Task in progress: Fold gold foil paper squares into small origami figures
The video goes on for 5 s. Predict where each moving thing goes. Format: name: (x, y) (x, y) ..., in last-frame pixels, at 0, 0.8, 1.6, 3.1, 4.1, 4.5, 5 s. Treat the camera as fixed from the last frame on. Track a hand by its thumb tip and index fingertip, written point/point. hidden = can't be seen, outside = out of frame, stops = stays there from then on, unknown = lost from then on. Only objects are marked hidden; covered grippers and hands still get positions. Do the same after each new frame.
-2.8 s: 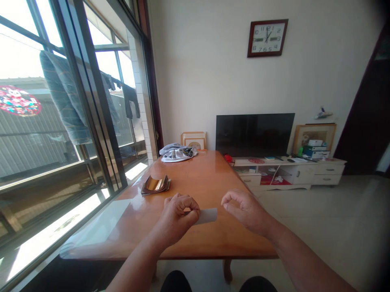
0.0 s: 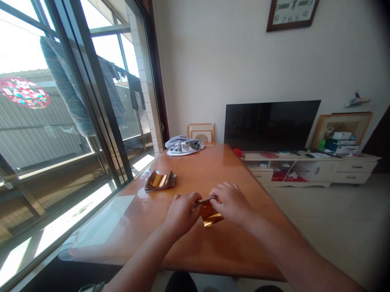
gold foil paper square: (211, 212) (203, 209) stops
left hand: (200, 206)/(201, 206) (196, 221)/(197, 223) (197, 211)/(197, 213) (217, 240)/(207, 219) (216, 237)/(207, 217) (217, 233)/(209, 214) (218, 232)/(211, 216)
right hand: (214, 200)/(212, 201) (219, 219)/(215, 220) (215, 211)/(215, 213) (214, 211)/(214, 213) stops

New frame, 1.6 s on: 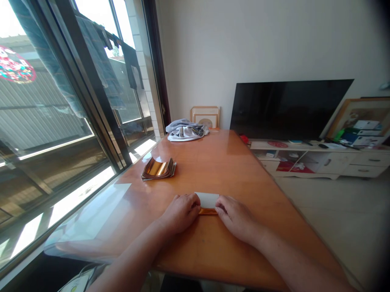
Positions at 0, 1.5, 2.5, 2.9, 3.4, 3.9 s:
left hand: (199, 208)/(199, 210) (222, 246)/(210, 218) (221, 244)/(210, 216) (223, 240)/(213, 213) stops

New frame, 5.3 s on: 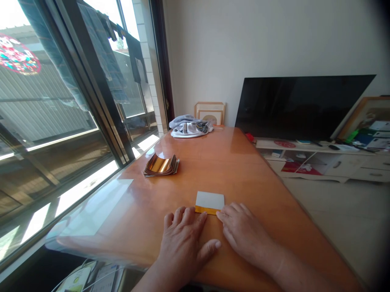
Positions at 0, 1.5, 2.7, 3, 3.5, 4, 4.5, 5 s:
gold foil paper square: (210, 203) (209, 203) (209, 207) (209, 208) (209, 208) (209, 211) (209, 210) (206, 205)
left hand: (220, 241)/(209, 220) (213, 231)/(215, 221) (218, 238)/(213, 226) (223, 244)/(216, 223) (225, 245)/(215, 226) (226, 250)/(212, 229) (221, 241)/(204, 230) (173, 139)/(181, 150)
right hand: (227, 225)/(220, 223) (220, 224)/(218, 223) (231, 228)/(225, 223) (232, 229)/(227, 226) (226, 228)/(221, 224) (227, 229)/(222, 223) (226, 229)/(222, 228) (218, 215)/(220, 218)

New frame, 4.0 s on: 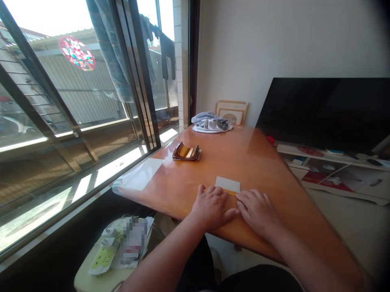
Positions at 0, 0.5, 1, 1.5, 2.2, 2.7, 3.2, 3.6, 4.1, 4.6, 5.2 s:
left hand: (240, 211)/(229, 200) (237, 206)/(222, 200) (204, 127)/(208, 138) (227, 173)/(224, 174) (218, 180)/(222, 183) (220, 188)/(224, 184) (221, 175)/(225, 179) (228, 168)/(230, 173) (226, 170)/(225, 171) (223, 177)/(226, 172) (223, 174)/(227, 173)
right hand: (241, 202)/(237, 199) (241, 202)/(237, 202) (235, 191)/(236, 195) (236, 188)/(237, 193) (237, 176)/(234, 175) (236, 176)/(235, 174) (236, 170)/(233, 170) (231, 179)/(229, 170) (238, 176)/(237, 171) (241, 181)/(239, 174) (239, 179)/(239, 181)

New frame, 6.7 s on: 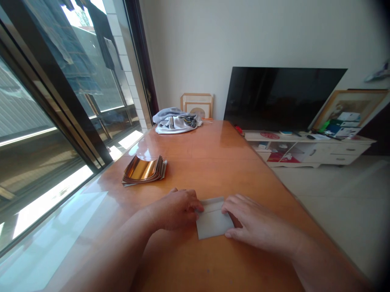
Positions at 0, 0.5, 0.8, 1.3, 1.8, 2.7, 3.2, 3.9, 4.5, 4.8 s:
gold foil paper square: (213, 218) (212, 212) (213, 212) (214, 210) (212, 210) (211, 207) (211, 207) (213, 207) (209, 208) (209, 208)
left hand: (195, 216)/(204, 219) (193, 217)/(203, 215) (193, 215)/(204, 217) (194, 218)/(200, 222) (205, 227)/(204, 220) (198, 207)/(201, 204) (199, 209)/(200, 208) (203, 220)/(207, 222) (216, 246)/(212, 221) (218, 247)/(212, 220)
right hand: (230, 233)/(229, 223) (228, 224)/(229, 223) (227, 240)/(224, 222) (230, 219)/(228, 220) (226, 212)/(224, 214) (221, 203)/(230, 211) (222, 205)/(230, 210) (225, 207)/(229, 206) (226, 207)/(224, 211) (225, 209)/(224, 212)

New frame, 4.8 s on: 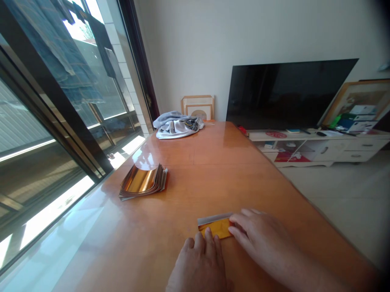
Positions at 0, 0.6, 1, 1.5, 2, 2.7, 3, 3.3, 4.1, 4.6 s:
left hand: (229, 279)/(220, 240) (230, 281)/(220, 245) (231, 278)/(221, 243) (232, 278)/(221, 242) (233, 279)/(222, 243) (234, 279)/(223, 239) (236, 279)/(224, 240) (236, 280)/(224, 238) (237, 283)/(223, 243) (230, 285)/(225, 244)
right hand: (234, 228)/(234, 231) (236, 229)/(238, 233) (238, 230)/(244, 234) (239, 232)/(245, 235) (238, 221)/(242, 230) (237, 219)/(240, 225) (236, 218)/(240, 224) (240, 215)/(242, 221) (236, 246)/(230, 245) (238, 253)/(224, 235)

